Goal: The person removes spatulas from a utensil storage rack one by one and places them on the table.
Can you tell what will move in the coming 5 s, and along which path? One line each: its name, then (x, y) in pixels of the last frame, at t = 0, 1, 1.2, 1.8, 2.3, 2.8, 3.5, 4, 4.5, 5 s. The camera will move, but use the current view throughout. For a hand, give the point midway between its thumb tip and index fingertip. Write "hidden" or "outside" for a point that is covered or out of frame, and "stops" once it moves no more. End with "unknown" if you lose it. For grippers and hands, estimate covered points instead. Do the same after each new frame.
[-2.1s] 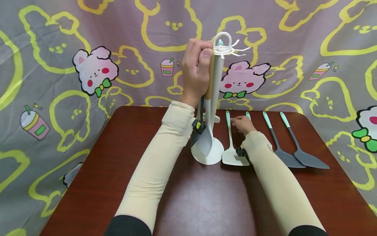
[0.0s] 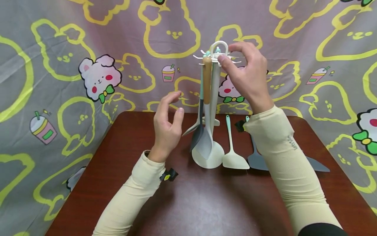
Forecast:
left hand: (181, 101) (191, 107) (191, 107) (192, 108) (192, 109) (188, 109) (191, 107) (199, 101) (204, 102) (206, 103)
right hand: (223, 53) (222, 58) (222, 57) (227, 57) stops

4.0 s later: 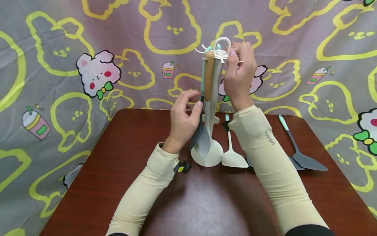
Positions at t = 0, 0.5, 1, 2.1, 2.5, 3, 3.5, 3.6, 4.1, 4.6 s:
white spatula with wooden handle: (207, 106) (207, 106) (208, 108) (206, 110) (207, 112) (205, 114) (202, 115) stops
left hand: (200, 99) (205, 99) (208, 101) (207, 106) (208, 109) (206, 111) (204, 110) (204, 110) (201, 108) (201, 107)

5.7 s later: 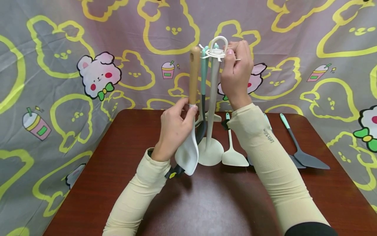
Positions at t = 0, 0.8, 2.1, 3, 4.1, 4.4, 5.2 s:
white spatula with wooden handle: (192, 111) (172, 107) (137, 118) (125, 128) (124, 128) (126, 130) (128, 132)
left hand: (194, 105) (174, 101) (137, 109) (126, 118) (123, 125) (126, 128) (127, 133)

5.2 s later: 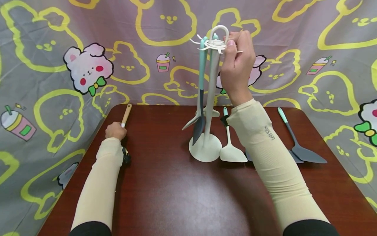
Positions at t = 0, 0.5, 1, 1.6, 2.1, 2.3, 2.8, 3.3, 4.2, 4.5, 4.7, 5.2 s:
white spatula with wooden handle: (122, 129) (121, 129) (120, 134) (117, 136) (113, 139) stops
left hand: (121, 130) (121, 132) (121, 132) (132, 102) (146, 97) (150, 98) (164, 97) (186, 94) (202, 91) (203, 92) (202, 92) (200, 94)

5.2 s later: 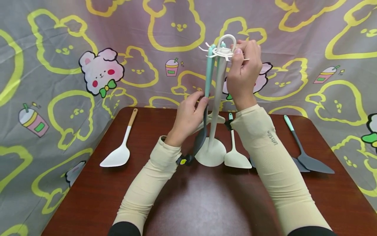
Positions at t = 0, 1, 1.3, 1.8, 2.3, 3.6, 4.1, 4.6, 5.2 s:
dark gray spatula with mint handle: (206, 102) (203, 103) (202, 102) (201, 101) (199, 101) (195, 100) stops
left hand: (207, 98) (206, 99) (205, 100) (204, 99) (203, 98) (198, 98) stops

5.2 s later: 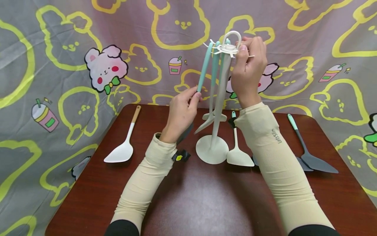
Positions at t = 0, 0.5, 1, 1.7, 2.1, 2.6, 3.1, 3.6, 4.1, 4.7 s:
dark gray spatula with mint handle: (197, 97) (196, 96) (195, 96) (194, 95) (194, 95) (192, 95) (180, 89) (168, 94) (162, 105) (156, 120)
left hand: (201, 95) (200, 94) (198, 93) (198, 90) (197, 89) (196, 90) (184, 82) (173, 85) (164, 98) (159, 112)

